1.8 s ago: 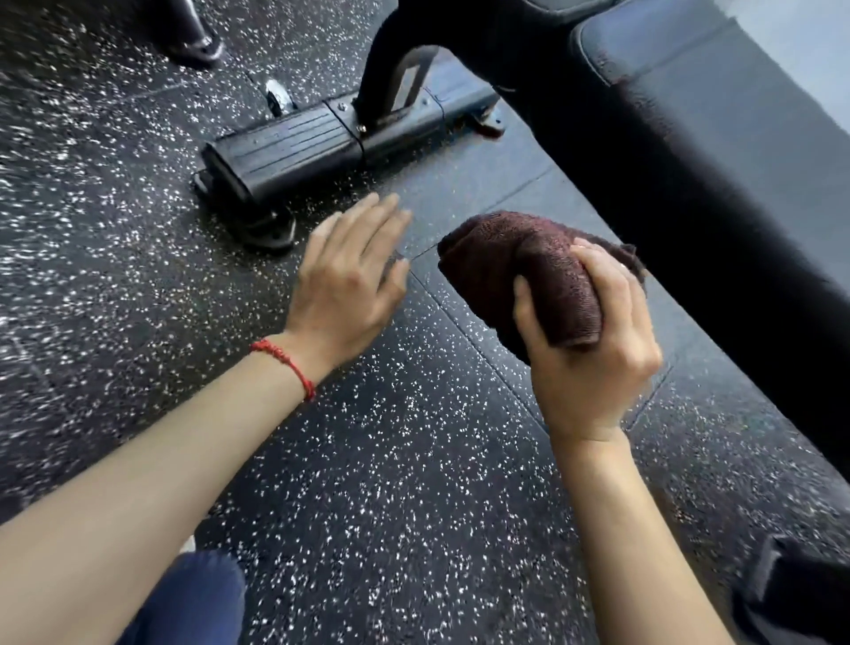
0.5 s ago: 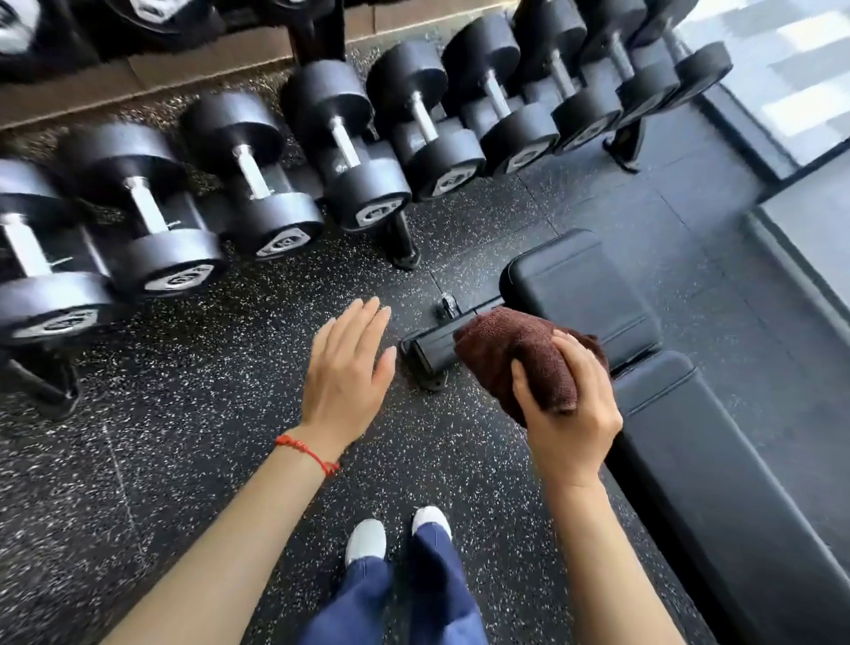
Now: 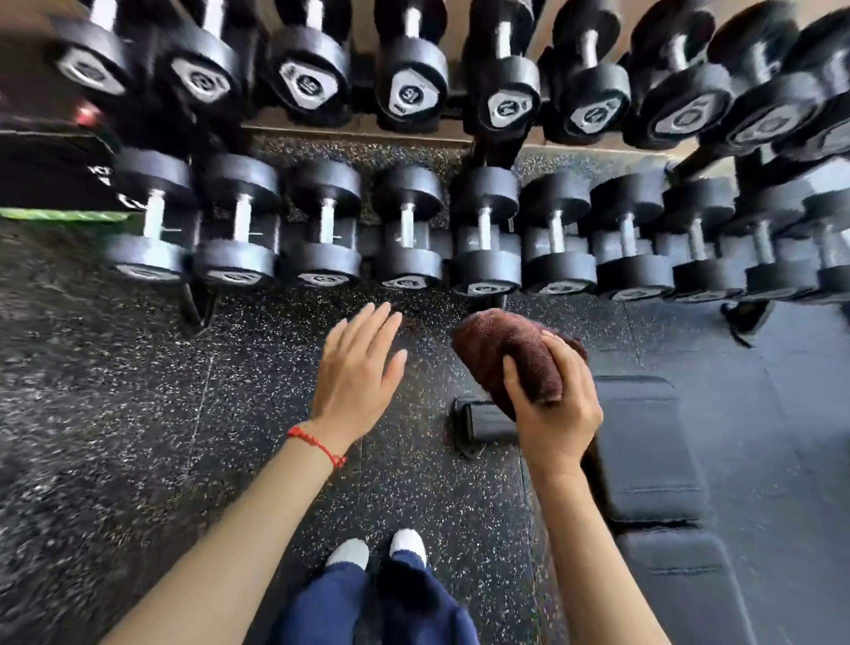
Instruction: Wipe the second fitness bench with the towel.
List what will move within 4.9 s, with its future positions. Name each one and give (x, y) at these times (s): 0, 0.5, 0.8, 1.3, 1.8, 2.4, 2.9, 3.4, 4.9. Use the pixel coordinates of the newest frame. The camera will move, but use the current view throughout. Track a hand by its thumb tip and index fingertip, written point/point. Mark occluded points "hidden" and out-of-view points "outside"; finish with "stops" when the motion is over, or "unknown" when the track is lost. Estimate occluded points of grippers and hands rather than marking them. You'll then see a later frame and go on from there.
brown towel: (514, 356) (334, 323) (134, 339) outside outside outside outside outside outside
left hand: (402, 347)/(393, 320) (199, 358)/(190, 326) outside outside outside outside outside outside outside
right hand: (513, 352)/(541, 336) (325, 317)/(355, 286) (117, 334)/(157, 297) outside outside outside outside outside outside

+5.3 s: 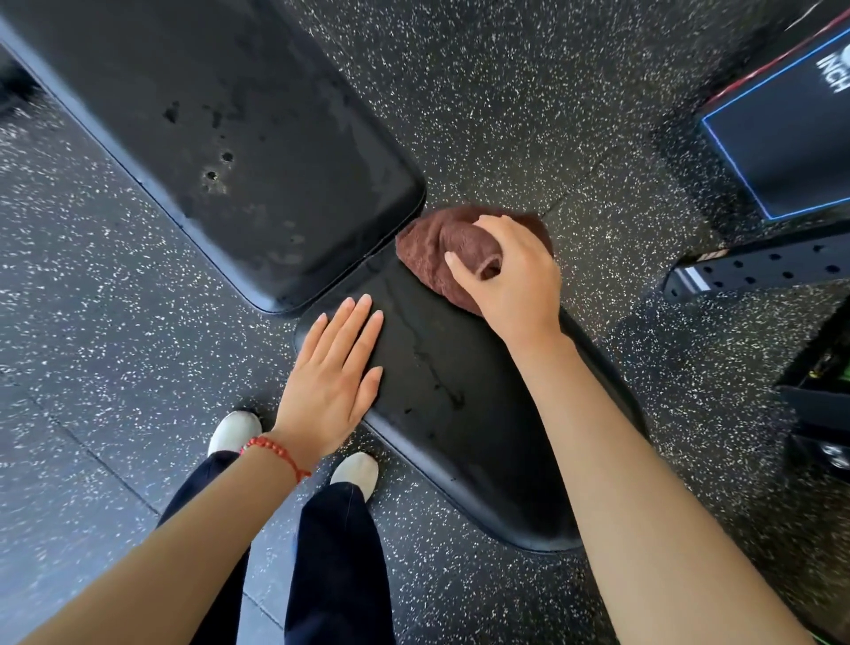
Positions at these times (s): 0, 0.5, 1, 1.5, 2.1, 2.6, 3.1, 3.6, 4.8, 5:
brown towel: (467, 253) (510, 443) (392, 307) (454, 462) (328, 322) (398, 397) (382, 326) (315, 196) (258, 175) (230, 190)
left hand: (379, 359)/(374, 314) (356, 399)/(345, 351) (306, 415)/(300, 379) (290, 438)/(291, 400) (227, 419)/(232, 396) (248, 406)/(243, 371) (242, 318)/(241, 288) (141, 177)/(165, 156) (148, 141)/(170, 112) (142, 142)/(169, 111)
right hand: (451, 252)/(477, 229) (489, 449)/(513, 421) (370, 311)/(398, 284) (432, 476)/(456, 446) (305, 336)/(326, 307) (380, 401)/(404, 381) (365, 323)/(388, 308) (303, 180)/(345, 186) (229, 168)/(266, 172) (198, 173)/(239, 186)

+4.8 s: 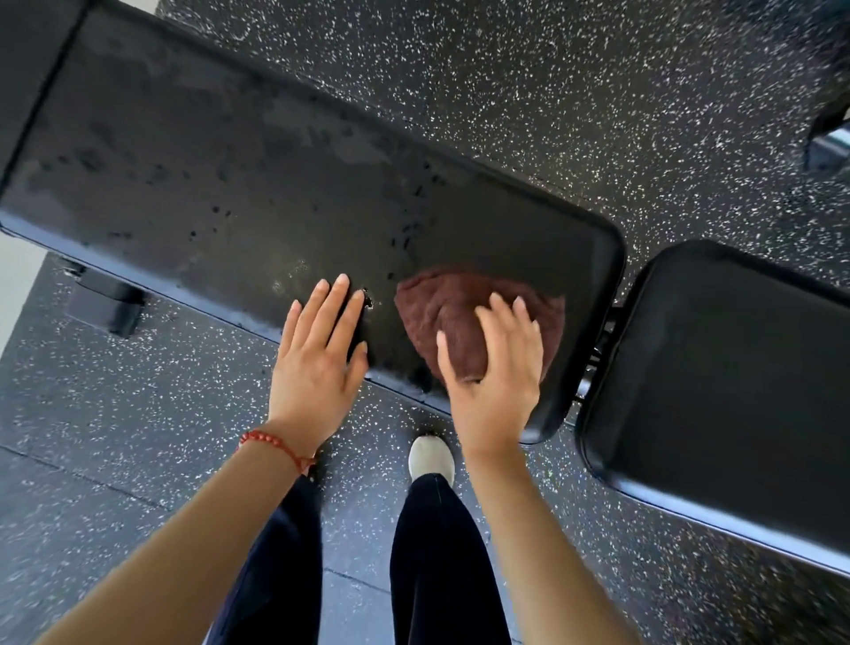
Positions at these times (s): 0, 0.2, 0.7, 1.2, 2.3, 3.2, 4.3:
brown towel: (475, 321) (459, 349) (449, 205) (378, 301) (306, 296) (249, 223) (202, 150)
left hand: (360, 339)/(354, 296) (359, 344)/(354, 296) (262, 286)/(268, 242) (263, 289)/(270, 243) (175, 232)/(188, 192) (141, 219)/(163, 180) (95, 207)/(120, 169)
right hand: (449, 329)/(477, 312) (427, 351)/(458, 338) (424, 193)/(460, 189) (356, 289)/(386, 288) (279, 287)/(311, 285) (223, 213)/(261, 211) (175, 150)/(208, 141)

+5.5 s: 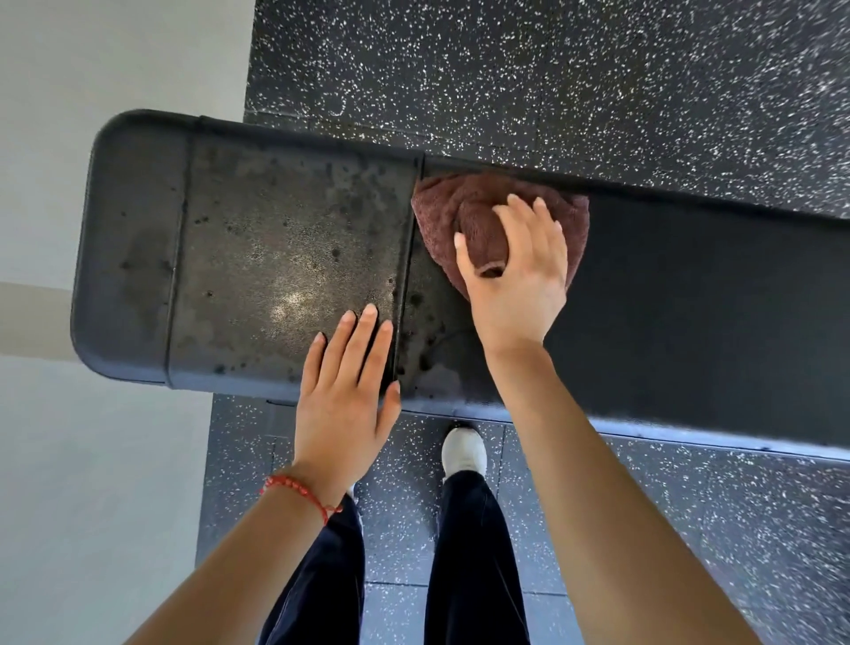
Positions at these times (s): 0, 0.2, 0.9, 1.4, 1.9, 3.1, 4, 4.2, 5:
brown towel: (497, 229) (474, 305) (417, 200) (349, 318) (324, 198) (217, 202) (200, 325) (241, 354) (252, 361)
left hand: (392, 376)/(379, 324) (380, 379)/(371, 325) (302, 361)/(291, 309) (267, 356)/(258, 311) (205, 348)/(198, 299) (146, 351)/(136, 302) (124, 377)/(121, 329) (140, 380)/(135, 327) (160, 383)/(153, 332)
right hand: (467, 230)/(496, 214) (444, 311)/(470, 293) (382, 183)/(418, 161) (318, 330)/(341, 306) (290, 191)/(319, 173) (179, 195)/(206, 176) (173, 334)/(196, 307) (215, 363)/(237, 337) (219, 367)/(241, 342)

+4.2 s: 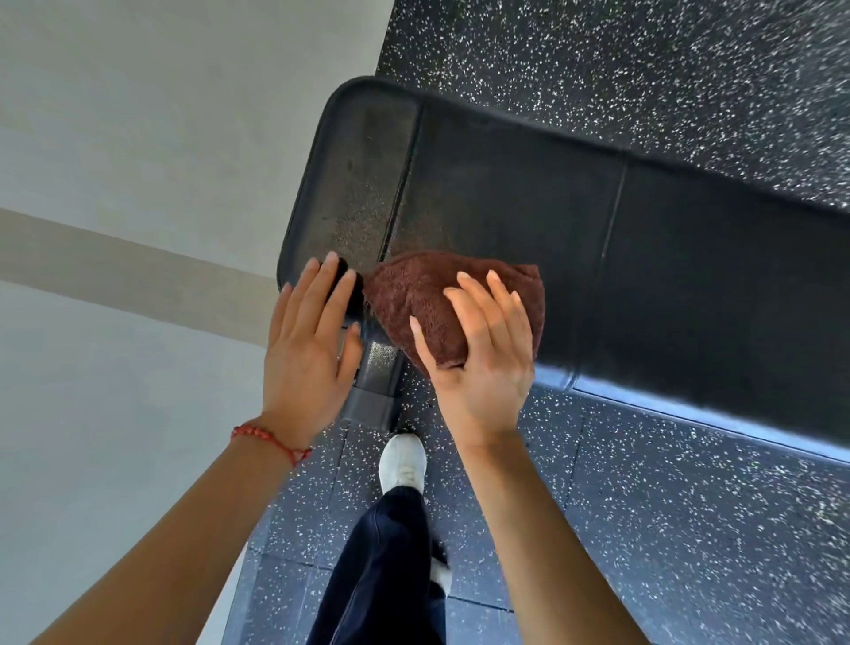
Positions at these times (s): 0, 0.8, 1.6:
brown towel: (453, 307) (452, 317) (449, 344)
left hand: (349, 320)/(347, 271) (355, 328)/(353, 279) (359, 318)/(366, 278)
right hand: (423, 313)/(454, 289) (419, 320)/(448, 297) (419, 343)/(447, 333)

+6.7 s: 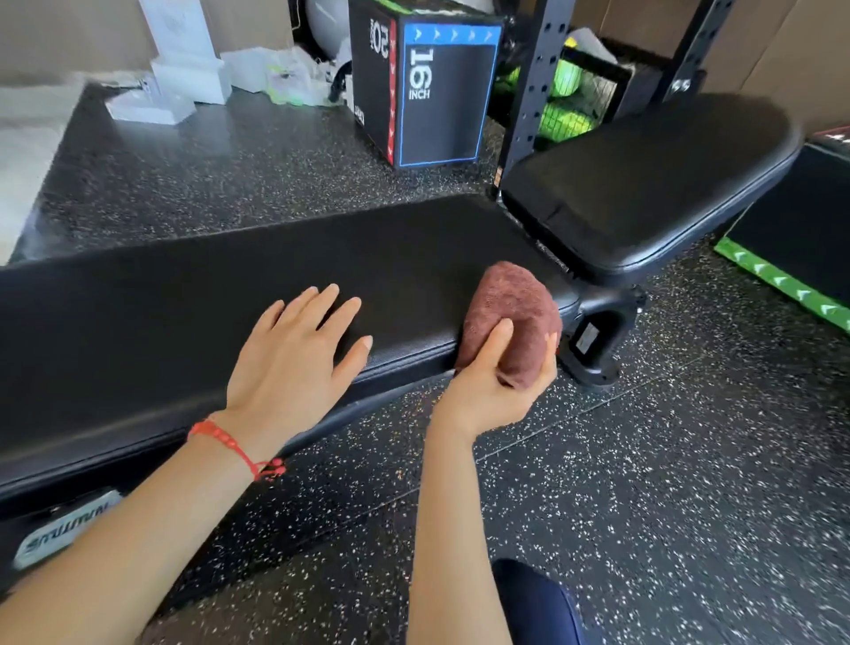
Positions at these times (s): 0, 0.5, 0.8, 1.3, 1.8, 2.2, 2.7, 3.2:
brown towel: hidden hidden hidden (573, 298) (616, 311) (654, 245) (667, 237) (721, 196)
left hand: (366, 337)/(348, 306) (361, 323)/(347, 302) (456, 314)/(452, 279) (450, 318)/(447, 294) (508, 304)/(498, 271) (551, 281)/(539, 251) (548, 288)/(533, 266) (650, 241)/(632, 201)

